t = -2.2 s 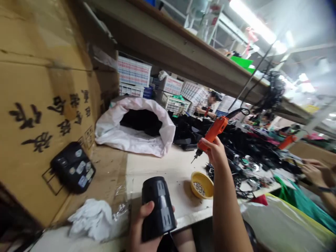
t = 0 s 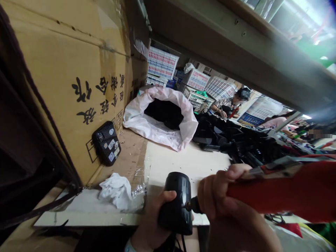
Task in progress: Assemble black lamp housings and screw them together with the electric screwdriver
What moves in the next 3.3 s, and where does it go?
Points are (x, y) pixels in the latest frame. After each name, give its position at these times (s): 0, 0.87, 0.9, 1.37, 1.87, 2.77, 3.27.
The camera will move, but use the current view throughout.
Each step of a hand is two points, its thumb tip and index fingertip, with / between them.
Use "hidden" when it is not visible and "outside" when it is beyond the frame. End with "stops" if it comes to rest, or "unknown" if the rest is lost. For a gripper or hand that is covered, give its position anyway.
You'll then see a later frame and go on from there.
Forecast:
orange electric screwdriver: (273, 193) (248, 179) (249, 177) (288, 182) (270, 177) (304, 208) (285, 210)
left hand: (173, 193)/(178, 196) (176, 215)/(173, 195) (175, 213)/(174, 195) (172, 200)/(188, 197) (171, 199)/(189, 201) (172, 196)/(183, 188) (170, 191)/(184, 193)
right hand: (236, 197)/(244, 178) (209, 202)/(210, 182) (214, 197)/(214, 176) (239, 173)/(250, 164) (224, 183)/(230, 176) (248, 197)/(256, 185) (221, 205)/(232, 197)

